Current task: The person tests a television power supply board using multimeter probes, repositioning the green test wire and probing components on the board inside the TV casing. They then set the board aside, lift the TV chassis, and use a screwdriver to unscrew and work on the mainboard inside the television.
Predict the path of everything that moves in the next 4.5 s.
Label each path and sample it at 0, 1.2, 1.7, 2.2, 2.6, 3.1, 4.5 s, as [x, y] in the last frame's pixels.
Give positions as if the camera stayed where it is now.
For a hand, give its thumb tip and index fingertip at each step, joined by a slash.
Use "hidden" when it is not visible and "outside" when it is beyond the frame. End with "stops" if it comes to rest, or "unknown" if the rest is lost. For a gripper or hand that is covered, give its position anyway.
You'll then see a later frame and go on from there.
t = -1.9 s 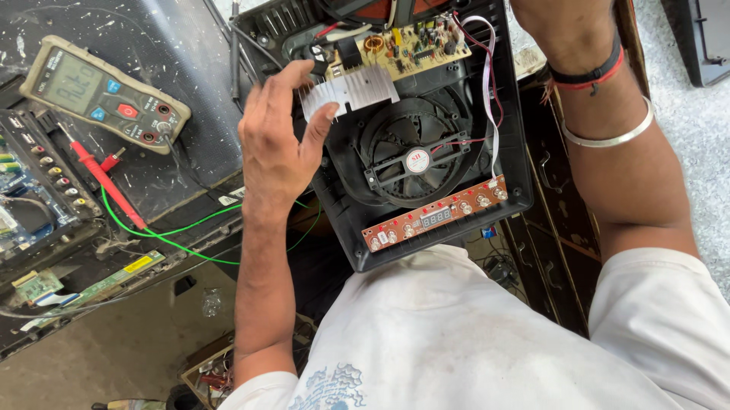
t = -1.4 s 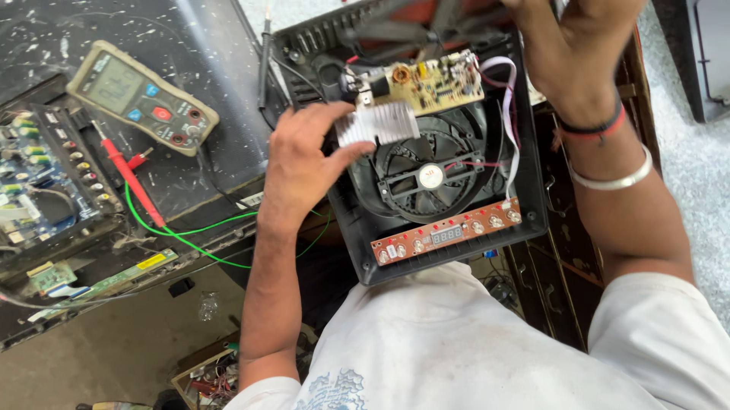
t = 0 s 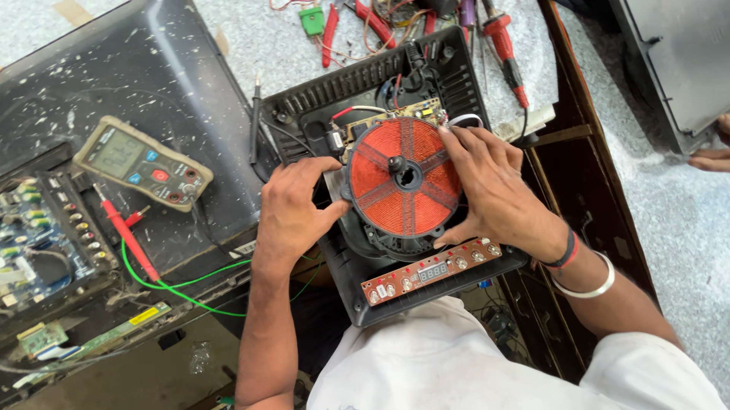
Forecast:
round copper induction coil: [405, 177] [399, 172] [405, 166] stops
yellow circuit board with heatsink: [394, 117] [394, 109] [394, 109] [394, 109] [394, 109] [394, 109] [403, 103]
left hand: [344, 202]/[334, 166] [335, 193]/[330, 169] [344, 198]/[334, 169] [352, 202]/[343, 145] [355, 197]/[352, 140] [355, 196]/[350, 140] [346, 202]/[350, 147]
right hand: [440, 249]/[446, 128] [432, 244]/[474, 123] [443, 232]/[473, 126] [428, 173]/[412, 138] [418, 162]/[402, 152] [421, 161]/[408, 153] [485, 180]/[483, 166]

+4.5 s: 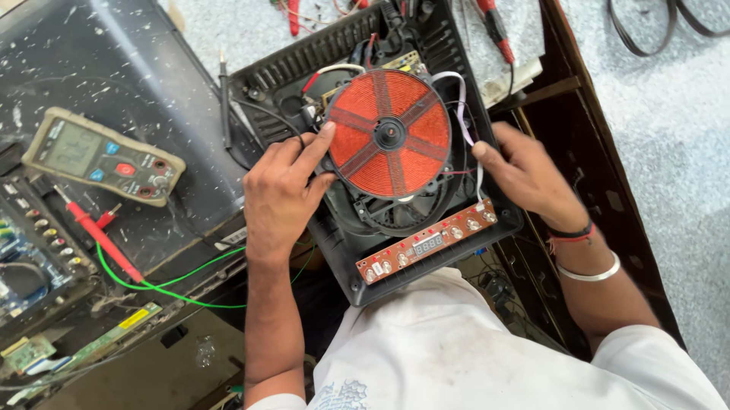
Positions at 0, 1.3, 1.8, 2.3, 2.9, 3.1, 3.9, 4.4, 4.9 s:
black induction cooker base: [382, 154] [695, 136] [688, 98] [654, 129] [585, 193] [585, 193] [585, 193] hidden hidden
round copper induction coil: [389, 133] outside [711, 67] hidden hidden hidden hidden hidden hidden
red multimeter probe with green wire: [103, 240] [103, 240] [103, 240] [103, 240] [103, 240] [103, 240] [125, 200] [257, 231] [278, 11]
left hand: [333, 181]/[330, 122] [358, 167]/[353, 143] [382, 168]/[379, 143] [392, 185]/[385, 169] [278, 268]/[266, 263] [243, 289]/[230, 286] [150, 200]/[113, 173] [268, 209]/[220, 182] [285, 50]/[240, 11]
right hand: [474, 144]/[471, 130] [720, 180]/[709, 193] [719, 147]/[711, 152] unknown

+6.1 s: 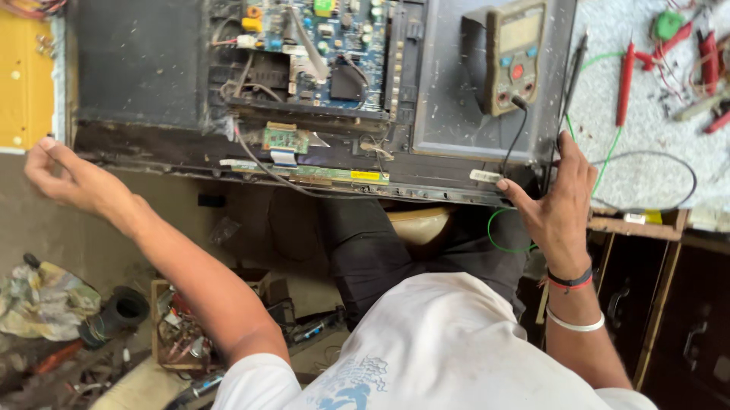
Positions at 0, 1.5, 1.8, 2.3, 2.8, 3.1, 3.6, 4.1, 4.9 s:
black television with exposed mainboard: [314, 85] [335, 79] stops
red-handled screwdriver: [719, 122] [719, 122] [719, 122] [719, 122] [719, 122] outside outside [445, 103] [432, 110]
left hand: [41, 134]/[41, 134] [552, 211]/[561, 196] [537, 200]/[547, 189] [425, 185]/[427, 179] [512, 192]/[517, 184] [500, 194]/[506, 188] [394, 151]/[389, 134] [412, 140]/[403, 105] [413, 139]/[404, 108]
right hand: [499, 185]/[568, 134] [684, 208]/[686, 202] outside [606, 134]/[609, 124] [656, 190]/[655, 184] [705, 132]/outside [704, 110]/outside [440, 113]/[446, 68] [422, 125]/[455, 103]

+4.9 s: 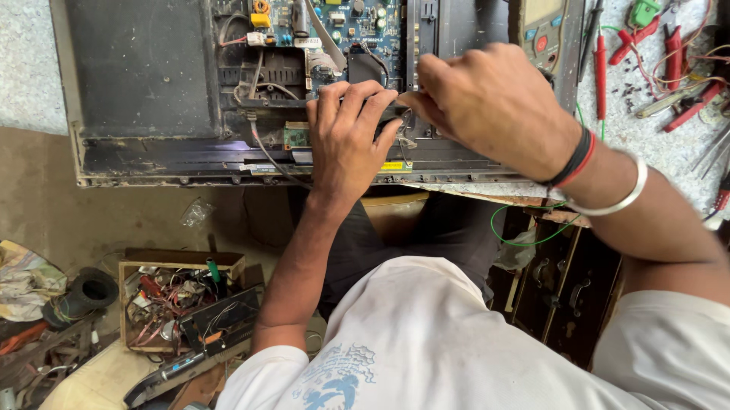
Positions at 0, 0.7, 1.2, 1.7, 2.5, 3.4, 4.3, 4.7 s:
left hand: [398, 125]/[390, 93] [401, 122]/[397, 90] [412, 111]/[404, 99] [422, 110]/[415, 110] [425, 126]/[414, 61] [417, 115]/[405, 88] [411, 110]/[397, 89] [411, 116]/[390, 109]
right hand: [407, 110]/[439, 90] [410, 106]/[440, 88] [403, 113]/[423, 88] [422, 115]/[475, 106] [437, 107]/[459, 97] [421, 101]/[446, 88] [418, 109]/[430, 84] [420, 110]/[422, 87]

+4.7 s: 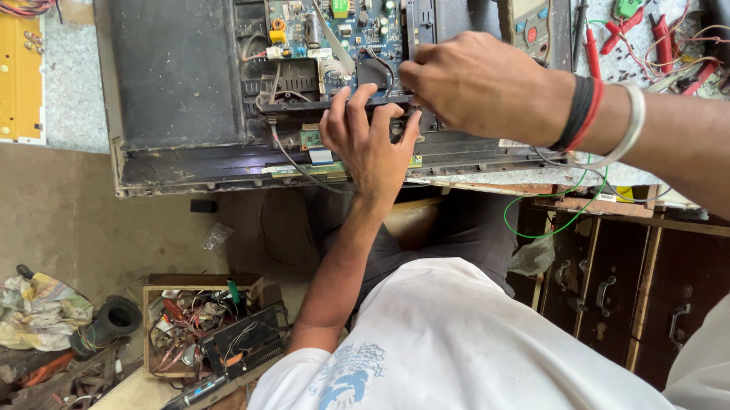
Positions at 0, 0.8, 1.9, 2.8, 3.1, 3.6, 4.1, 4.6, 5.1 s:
red-handled screwdriver: hidden hidden [314, 78] [295, 87] [291, 61] [293, 73] [314, 71] [308, 94] [327, 86]
dark television power cable: [292, 161] [292, 161] [292, 161] [331, 136] [288, 129] [331, 153] [323, 156] [291, 177] [289, 177]
left hand: [417, 117]/[397, 111] [417, 112]/[403, 115] [261, 131]/[249, 122] [294, 133]/[307, 129] [287, 126]/[302, 118] [281, 124]/[298, 116] [288, 138]/[310, 143] [293, 126]/[284, 110] [288, 127]/[286, 115]
right hand: [425, 106]/[426, 85] [422, 104]/[431, 77] [323, 96]/[286, 42] [298, 97]/[271, 60] [291, 75]/[268, 43] [290, 92]/[270, 57] [299, 91]/[312, 67] [296, 105]/[309, 84] [303, 99]/[327, 81]

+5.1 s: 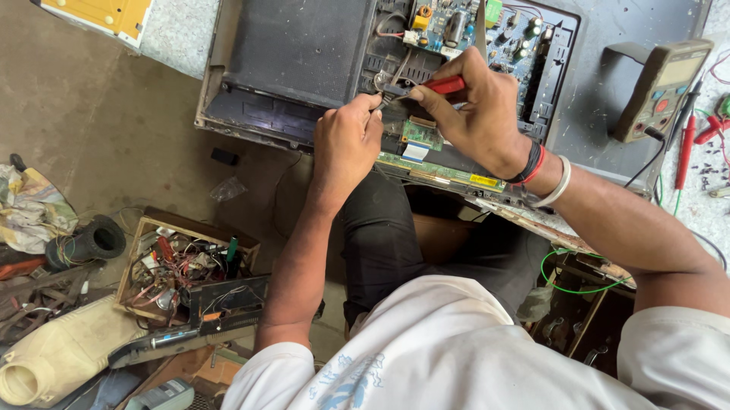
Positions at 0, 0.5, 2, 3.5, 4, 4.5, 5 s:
red-handled screwdriver: [443, 87] [440, 93] [412, 114] [430, 106] [427, 94] [422, 95] [414, 99]
dark television power cable: [380, 163] [382, 167] [398, 168] [386, 159] [381, 157] [380, 161] [376, 160]
left hand: [379, 112]/[380, 99] [388, 109]/[373, 101] [389, 104]/[382, 102] [377, 105]/[372, 118] [380, 105]/[375, 116] [378, 103]/[374, 113] [378, 104]/[374, 110]
right hand: [414, 91]/[444, 81] [419, 99]/[441, 88] [420, 125]/[416, 95] [415, 115]/[420, 67] [410, 104]/[421, 78] [410, 104]/[435, 86] [406, 110]/[420, 93]

